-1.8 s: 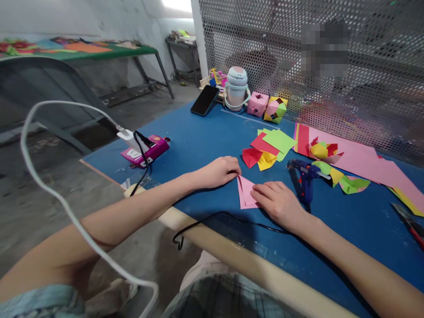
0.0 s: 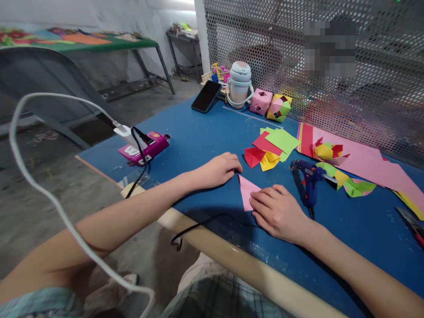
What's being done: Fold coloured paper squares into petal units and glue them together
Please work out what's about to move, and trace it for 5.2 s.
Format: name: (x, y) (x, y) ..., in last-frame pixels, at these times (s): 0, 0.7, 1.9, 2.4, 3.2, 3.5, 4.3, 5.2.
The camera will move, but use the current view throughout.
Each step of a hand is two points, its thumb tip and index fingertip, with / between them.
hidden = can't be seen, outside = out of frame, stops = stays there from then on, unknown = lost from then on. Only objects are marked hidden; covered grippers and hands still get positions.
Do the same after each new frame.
pink paper square: (250, 194) (252, 200) (263, 182) (267, 167) (264, 166) (264, 170) (265, 172) (267, 180)
left hand: (236, 170)/(242, 175) (249, 197)/(249, 197) (264, 200)/(276, 176) (272, 161)/(279, 160) (261, 160)/(265, 156) (263, 168)/(270, 159) (266, 162)/(272, 162) (268, 167)/(261, 179)
right hand: (254, 212)/(250, 205) (267, 210)/(256, 203) (282, 177)/(273, 178) (284, 163)/(292, 147) (277, 167)/(277, 165) (277, 170)/(278, 166) (279, 168)/(277, 168) (274, 170)/(274, 172)

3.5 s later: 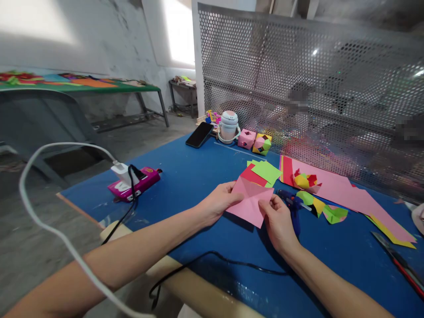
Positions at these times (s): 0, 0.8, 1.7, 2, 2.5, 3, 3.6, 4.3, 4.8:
pink paper square: (250, 201) (250, 203) (252, 210) (253, 213) (252, 212) (250, 210) (248, 212) (239, 225) (238, 225)
left hand: (248, 199)/(254, 190) (250, 194)/(256, 193) (252, 198)/(247, 210) (251, 201)/(247, 213) (250, 200)/(244, 211) (248, 197)/(243, 207) (242, 204)/(245, 199) (236, 211)/(238, 218) (234, 218)/(230, 222)
right hand: (260, 200)/(262, 196) (262, 198)/(261, 199) (257, 201)/(258, 203) (256, 200)/(256, 204) (255, 201)/(252, 203) (259, 198)/(254, 200) (257, 210)/(253, 203) (252, 220)/(244, 221) (250, 225)/(250, 231)

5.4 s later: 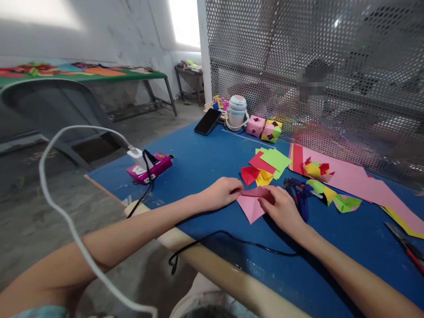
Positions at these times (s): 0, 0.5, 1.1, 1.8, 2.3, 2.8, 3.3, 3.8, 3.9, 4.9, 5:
pink paper square: (252, 204) (247, 209) (248, 209) (265, 186) (255, 183) (263, 183) (259, 182) (258, 195) (260, 196) (260, 197) (256, 192)
left hand: (239, 192)/(242, 196) (234, 194)/(238, 198) (235, 196)/(235, 200) (258, 175)/(255, 163) (251, 181)/(258, 170) (261, 184)/(265, 172) (259, 180)/(263, 170) (254, 179)/(260, 182) (255, 180)/(259, 189) (259, 181)/(258, 191) (257, 177)/(258, 182)
right hand: (262, 198)/(259, 192) (258, 203)/(248, 200) (264, 205)/(258, 208) (268, 189)/(265, 190) (273, 174)/(274, 163) (274, 173)/(277, 177) (267, 180)/(270, 178) (268, 180)/(266, 179) (267, 180)/(269, 178) (266, 183)/(265, 182) (266, 185)/(265, 182)

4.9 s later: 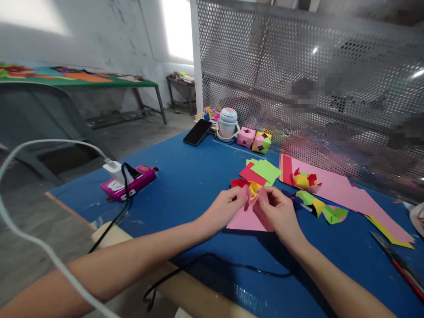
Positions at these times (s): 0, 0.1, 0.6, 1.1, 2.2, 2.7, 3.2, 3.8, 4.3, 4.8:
pink paper square: (250, 212) (247, 207) (247, 204) (247, 208) (248, 210) (253, 208) (274, 220) (273, 229) (267, 224) (262, 225)
left hand: (249, 195)/(248, 205) (247, 191)/(249, 196) (244, 198)/(250, 193) (246, 207)/(253, 201) (248, 208)/(253, 203) (247, 208)/(254, 201) (267, 222)/(275, 209) (269, 227)/(274, 217) (262, 226)/(270, 213) (261, 217)/(265, 207)
right hand: (257, 197)/(256, 196) (257, 199)/(256, 196) (255, 200)/(256, 191) (255, 205)/(249, 197) (262, 201)/(255, 185) (336, 254)/(333, 234) unknown

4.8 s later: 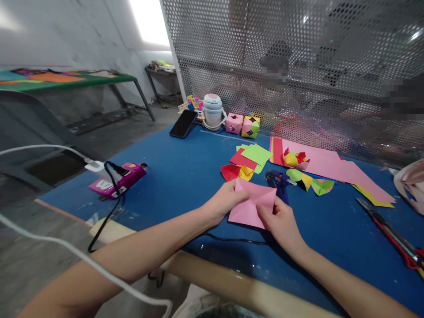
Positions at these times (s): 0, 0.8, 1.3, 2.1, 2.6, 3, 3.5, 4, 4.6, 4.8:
pink paper square: (252, 203) (247, 217) (246, 220) (245, 218) (250, 204) (253, 201) (255, 203) (252, 199) (248, 198) (246, 199)
left hand: (251, 195)/(255, 187) (243, 204)/(246, 212) (245, 210)/(240, 216) (239, 203)/(235, 205) (241, 182)/(239, 170) (247, 205)/(255, 194) (251, 204)/(258, 197) (248, 200)/(254, 192) stops
right hand: (259, 205)/(256, 198) (260, 214)/(250, 211) (257, 215)/(250, 212) (256, 215)/(253, 214) (259, 206)/(260, 213) (258, 201)/(257, 198) (258, 202)/(259, 195) (259, 202)/(258, 198) (259, 206)/(264, 209) (258, 208)/(261, 211)

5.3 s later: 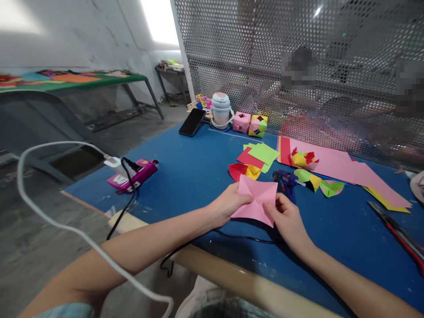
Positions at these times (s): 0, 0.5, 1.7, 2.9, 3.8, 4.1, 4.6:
pink paper square: (255, 201) (255, 202) (261, 210) (255, 215) stops
left hand: (255, 204)/(263, 190) (254, 197)/(260, 192) (259, 200)/(258, 205) (255, 188)/(256, 194) (257, 188)/(253, 186) (257, 191)/(252, 189) (242, 190)/(241, 194)
right hand: (265, 203)/(265, 204) (267, 200)/(265, 199) (269, 200)/(260, 205) (265, 203)/(262, 211) (265, 202)/(265, 212) stops

